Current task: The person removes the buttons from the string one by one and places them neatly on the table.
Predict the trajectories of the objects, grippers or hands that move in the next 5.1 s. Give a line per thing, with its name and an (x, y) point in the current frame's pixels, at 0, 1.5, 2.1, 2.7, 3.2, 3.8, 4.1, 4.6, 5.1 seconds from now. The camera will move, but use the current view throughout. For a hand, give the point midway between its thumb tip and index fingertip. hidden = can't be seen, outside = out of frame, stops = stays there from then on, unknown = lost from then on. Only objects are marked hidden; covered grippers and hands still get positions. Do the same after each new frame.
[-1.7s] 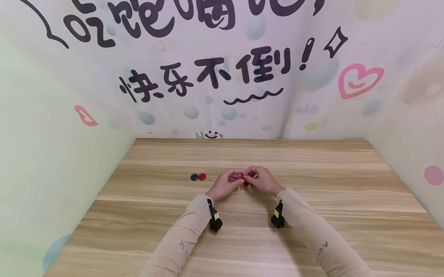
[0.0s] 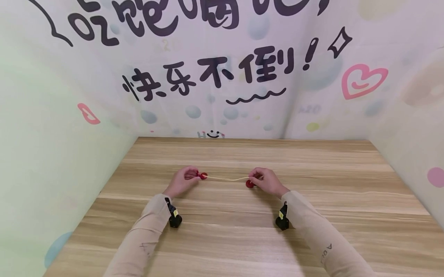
yellow string: (226, 179) (227, 182) (227, 182) (236, 182) (242, 178) (244, 177) (242, 176) (241, 186) (241, 186)
left hand: (198, 174) (188, 174) (198, 170) (233, 173) (243, 178) (243, 175) (241, 171) (245, 178) (246, 177)

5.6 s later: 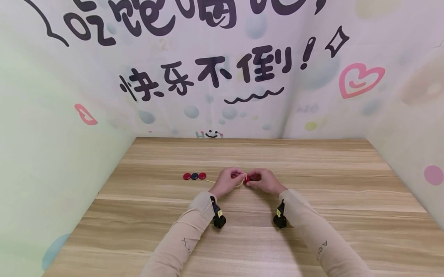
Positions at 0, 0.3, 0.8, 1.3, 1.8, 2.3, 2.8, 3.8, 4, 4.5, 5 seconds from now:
black button: (254, 178) (254, 178) (250, 177) (250, 177) (251, 179) (247, 189) (247, 191) (249, 186) (246, 184) stops
left hand: (245, 175) (246, 175) (243, 176) (240, 177) (236, 177) (234, 177) (233, 176) (238, 175) (237, 176) (236, 181) (242, 176)

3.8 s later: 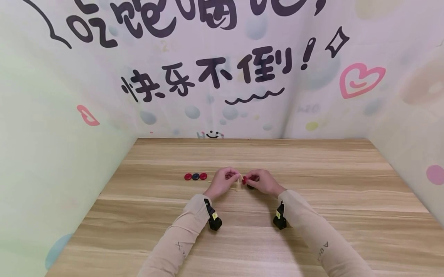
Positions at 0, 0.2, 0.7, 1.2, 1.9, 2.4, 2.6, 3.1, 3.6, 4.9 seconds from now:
yellow string: (238, 184) (238, 184) (237, 187) (238, 190) (242, 178) (239, 176) (238, 176) (232, 175) (230, 182) (227, 181)
red button: (244, 180) (245, 179) (245, 179) (243, 176) (234, 176) (223, 174) (220, 173) (205, 172) (189, 172) (180, 176)
black button: (250, 186) (247, 185) (248, 185) (247, 184) (250, 185) (256, 185) (259, 185) stops
left hand: (239, 175) (238, 177) (237, 181) (243, 177) (235, 176) (225, 174) (220, 173) (206, 173) (191, 173) (181, 175)
right hand: (244, 181) (245, 180) (244, 178) (243, 177) (247, 178) (253, 179) (255, 179) stops

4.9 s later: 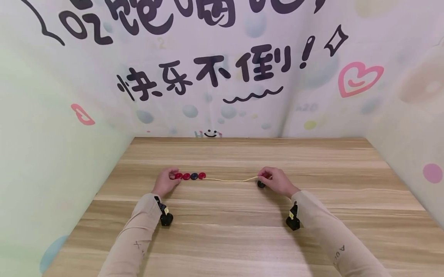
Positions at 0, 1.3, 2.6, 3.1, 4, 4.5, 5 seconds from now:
yellow string: (225, 181) (217, 180) stops
black button: (261, 184) (254, 184) (253, 184) (250, 182) (250, 179) stops
left hand: (179, 175) (250, 179) stops

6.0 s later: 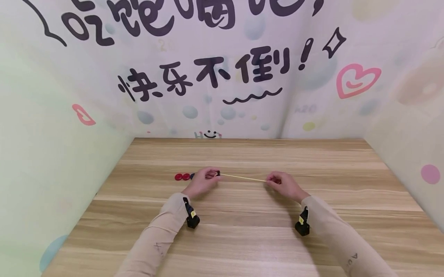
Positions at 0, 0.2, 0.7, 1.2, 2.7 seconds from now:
yellow string: (243, 178) (242, 178) (240, 181) (237, 181) (234, 184)
black button: (218, 173) (214, 174) (207, 178) (201, 180) (170, 177)
left hand: (219, 174) (215, 175) (208, 179) (201, 181) (171, 177)
right hand: (266, 182) (269, 183) (273, 183) (275, 184) (281, 182)

